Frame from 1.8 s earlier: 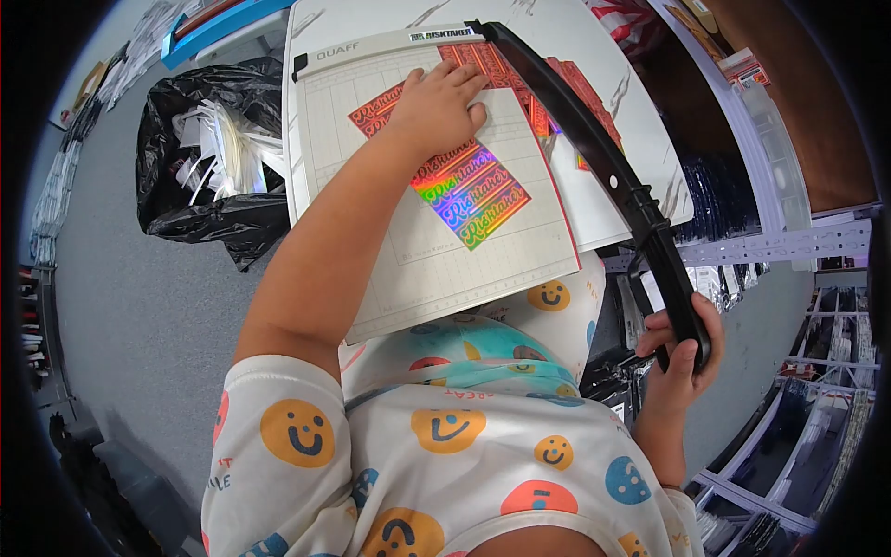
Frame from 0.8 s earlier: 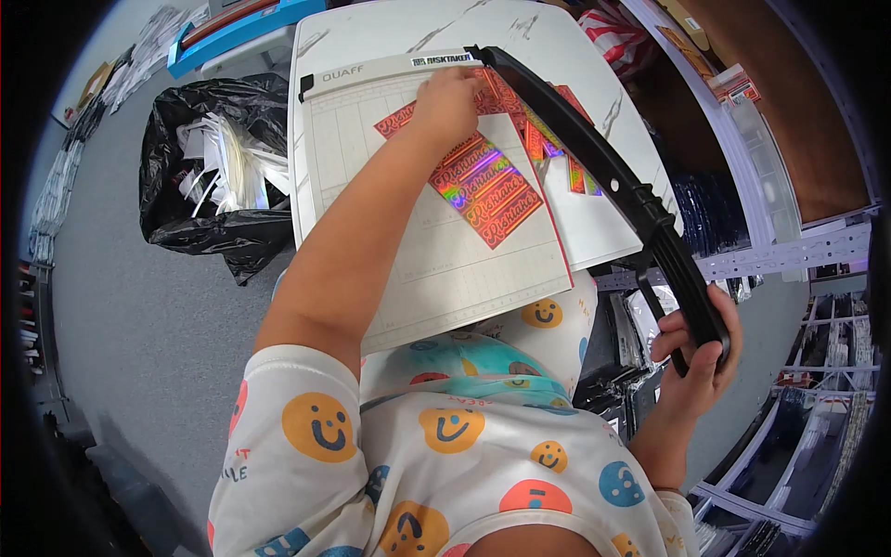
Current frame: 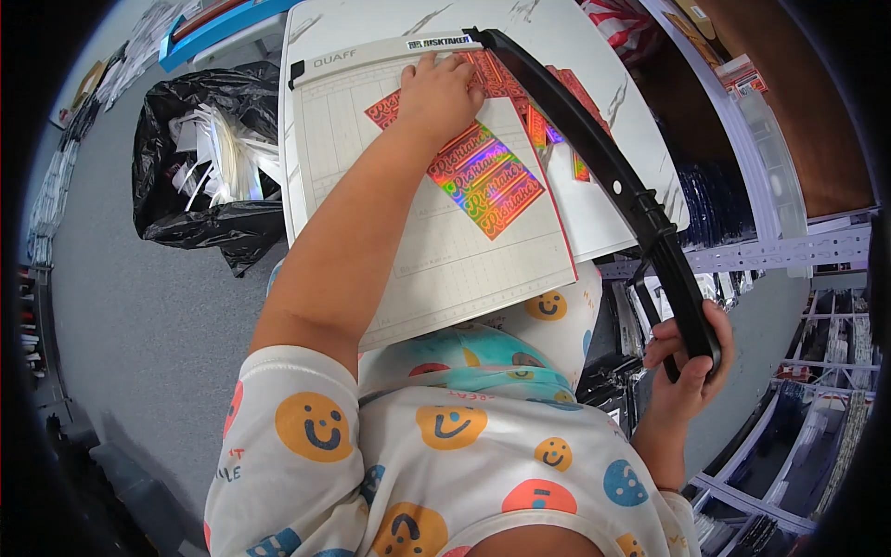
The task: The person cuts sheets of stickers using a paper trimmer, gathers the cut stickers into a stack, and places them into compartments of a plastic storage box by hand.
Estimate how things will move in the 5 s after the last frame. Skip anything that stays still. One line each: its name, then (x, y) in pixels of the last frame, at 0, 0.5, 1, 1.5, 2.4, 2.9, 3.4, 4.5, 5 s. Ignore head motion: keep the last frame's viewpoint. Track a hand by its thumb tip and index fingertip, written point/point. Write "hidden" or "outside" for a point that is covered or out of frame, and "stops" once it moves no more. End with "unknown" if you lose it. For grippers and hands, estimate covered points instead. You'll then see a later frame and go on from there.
black paper trimmer blade arm: (622, 184) (611, 190) (583, 194) (634, 174) (616, 190) (587, 195) (611, 193) (716, 237) (722, 239)
long red holographic sticker sheet: (457, 156) (456, 156) (457, 156) (466, 151) (468, 150) (468, 150) (468, 149) (476, 158) (408, 122)
left hand: (472, 90)/(467, 64) (474, 89)/(468, 65) (474, 92)/(468, 68) (486, 90)/(480, 69) (490, 88)/(483, 63) (491, 89)/(484, 64) (492, 89)/(486, 67) (467, 162)/(476, 129) (394, 126)/(398, 91)
right hand: (707, 372)/(702, 298) (688, 376)/(688, 306) (629, 374)/(642, 325) (729, 361)/(719, 284) (693, 370)/(694, 302) (644, 370)/(654, 321) (679, 369)/(682, 310) (695, 357)/(707, 305) (701, 361)/(710, 309)

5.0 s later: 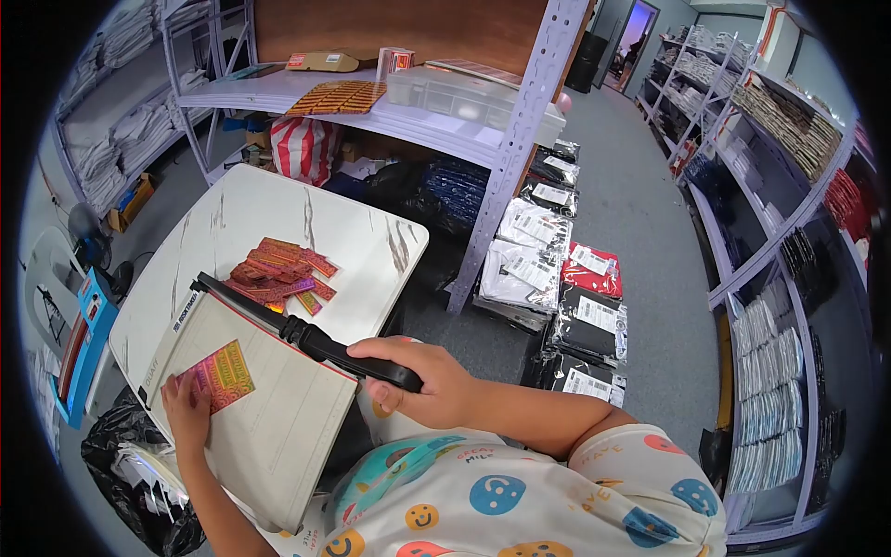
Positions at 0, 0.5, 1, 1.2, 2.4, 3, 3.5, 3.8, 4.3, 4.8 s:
black paper trimmer blade arm: (291, 329) (291, 329) (291, 329) (289, 330) (253, 326) (261, 342) (270, 344) (276, 344) (298, 344) (256, 342)
long red holographic sticker sheet: (207, 383) (191, 418) (193, 423) (201, 398) (200, 340) (198, 348) (199, 348) (199, 349) (197, 351) (201, 342)
left hand: (204, 392)/(188, 371) (181, 425)/(164, 417) (175, 419)/(170, 416) (179, 393)/(172, 381) (219, 342)/(209, 335) (220, 343)/(207, 331) stops
right hand: (372, 392)/(355, 353) (370, 390)/(356, 352) (371, 391)/(354, 354) (368, 389)/(352, 353) (350, 385)/(326, 316) (354, 396)/(348, 342) (363, 398)/(354, 347) (372, 400)/(361, 351) (408, 408)/(395, 373) (344, 390)/(340, 336)

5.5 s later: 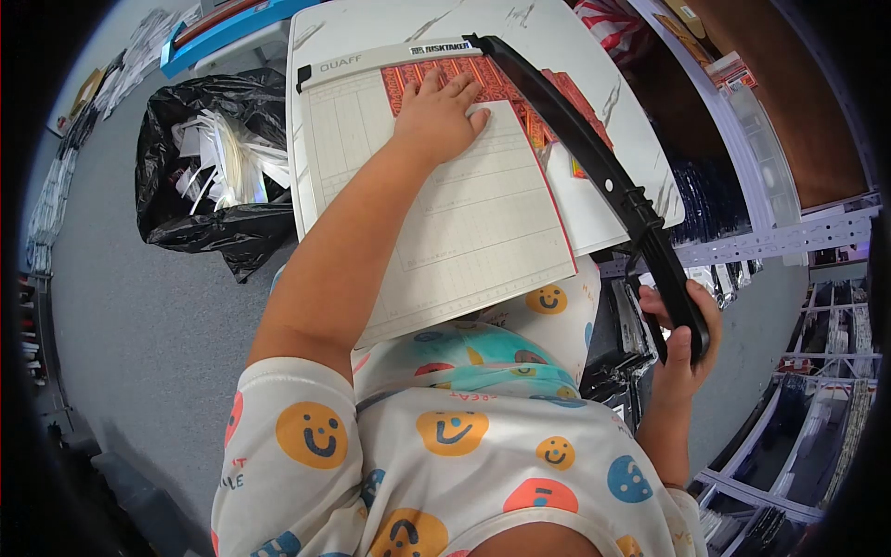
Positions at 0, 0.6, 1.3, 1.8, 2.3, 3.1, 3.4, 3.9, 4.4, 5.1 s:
black paper trimmer blade arm: (613, 181) (575, 191) (684, 197) (627, 176) (617, 185) (625, 166) (615, 178) (609, 187) (636, 161) (616, 172)
long red holographic sticker sheet: (450, 82) (443, 83) (473, 79) (463, 78) (460, 79) (464, 80) (468, 79) (469, 80) (456, 86) (472, 78)
left hand: (483, 111)/(473, 81) (482, 109)/(471, 79) (478, 108)/(473, 85) (483, 112)/(473, 84) (482, 112)/(473, 82) (479, 108)/(469, 77) (481, 111)/(470, 82) (479, 110)/(469, 81) (455, 88)/(451, 76) (462, 89)/(467, 69)
right hand: (683, 333)/(689, 278) (620, 345)/(634, 306) (694, 318)/(708, 273) (698, 327)/(699, 271) (681, 334)/(687, 281) (712, 321)/(709, 263) (689, 332)/(693, 276) (669, 341)/(679, 289) (724, 311)/(722, 257) (697, 326)/(698, 273)

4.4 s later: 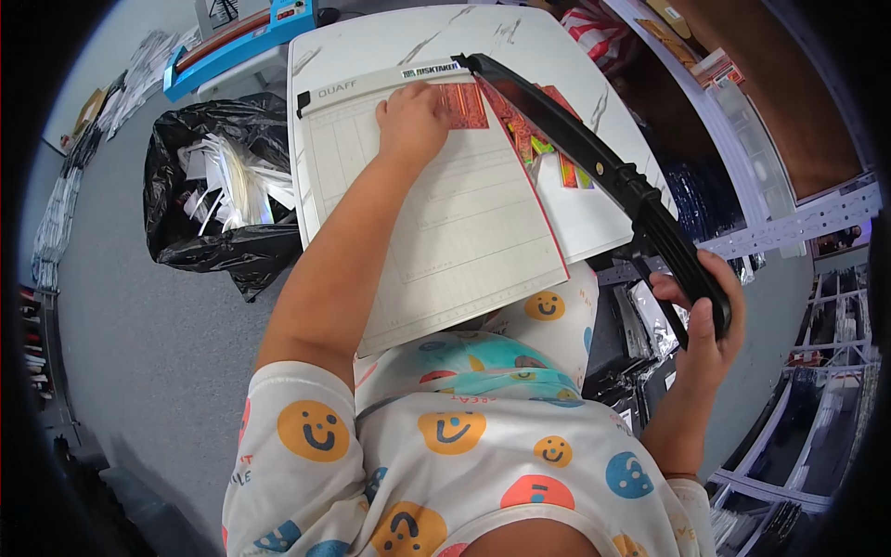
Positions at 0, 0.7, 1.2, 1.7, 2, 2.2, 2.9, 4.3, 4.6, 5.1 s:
black paper trimmer blade arm: (608, 167) (586, 177) (583, 184) (564, 200) (600, 174) (597, 170) (580, 184) (588, 178) (587, 182) (569, 195)
long red holographic sticker sheet: (445, 107) (461, 98) (459, 99) (457, 101) (466, 100) (476, 98) (473, 98) (481, 95) stops
left hand: (445, 109)/(441, 97) (452, 110)/(456, 90) (454, 111)/(454, 92) (455, 112)/(456, 95) (457, 114)/(454, 91) (466, 111)/(464, 88) (468, 110)/(466, 87) (478, 110)/(474, 86) stops
right hand: (702, 302)/(700, 251) (678, 319)/(680, 269) (667, 325)/(673, 277) (614, 346)/(630, 309) (688, 312)/(689, 262) (692, 307)/(691, 259) (666, 326)/(673, 278) (675, 320)/(682, 270) (670, 324)/(676, 275) (628, 342)/(641, 304)

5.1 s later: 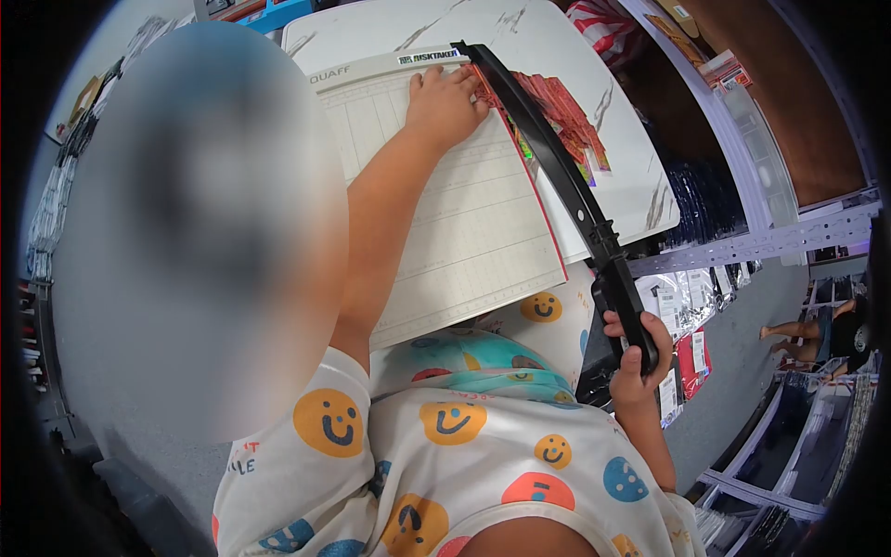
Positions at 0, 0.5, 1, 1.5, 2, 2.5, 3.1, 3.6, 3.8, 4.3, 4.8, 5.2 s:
black paper trimmer blade arm: (574, 196) (620, 195) (601, 182) stops
bunch of cut holographic sticker strips: (560, 118) (560, 118) (557, 120) (520, 113) (499, 117) (486, 126) (472, 124) (478, 125) (479, 123) (478, 125) (549, 109) (536, 106)
left hand: (480, 101)/(473, 77) (482, 101)/(488, 72) (530, 138)/(525, 113) (515, 131)/(511, 114) (522, 132)/(527, 105) (520, 130)/(531, 107) (518, 128)/(535, 103) (512, 131)/(522, 112) (509, 131)/(517, 117) (514, 132)/(527, 121) (535, 41)/(537, 22) (579, 90)/(563, 73)
right hand: (628, 353)/(643, 314) (652, 337)/(660, 296) (654, 202)/(641, 188) (561, 111)/(581, 113) (543, 95)/(555, 100) (521, 90)/(526, 95) (509, 93)/(524, 100) (509, 93)/(526, 100) (515, 93)/(526, 98) (520, 94)/(532, 78) (603, 79)/(613, 78) (592, 72)/(596, 73)

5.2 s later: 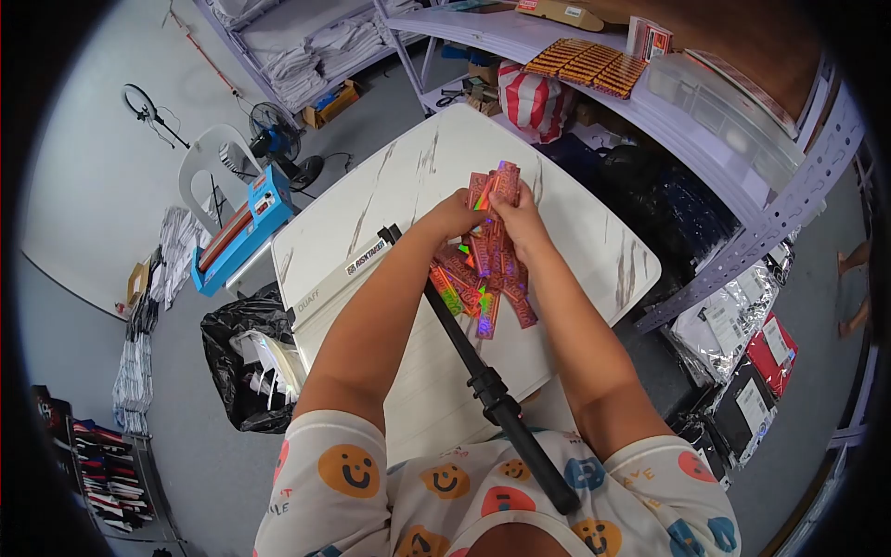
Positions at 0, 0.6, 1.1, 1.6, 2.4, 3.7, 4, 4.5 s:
bunch of cut holographic sticker strips: (494, 220) (476, 209) (471, 197) (458, 195) (460, 193) (315, 272) (317, 349) (316, 397)
left hand: (491, 215)/(478, 198) (490, 215)/(486, 189) (478, 191)/(477, 179) (458, 179)/(459, 167) (458, 178)/(452, 170) (268, 256)/(283, 232) (291, 327)/(304, 314) (291, 377)/(301, 371)
right hand: (491, 192)/(504, 179) (484, 176)/(488, 180) (477, 179)/(497, 158) (463, 180)/(466, 159) (466, 178)/(474, 159) (301, 271)/(287, 212) (291, 356)/(287, 299) (367, 397)/(361, 365)

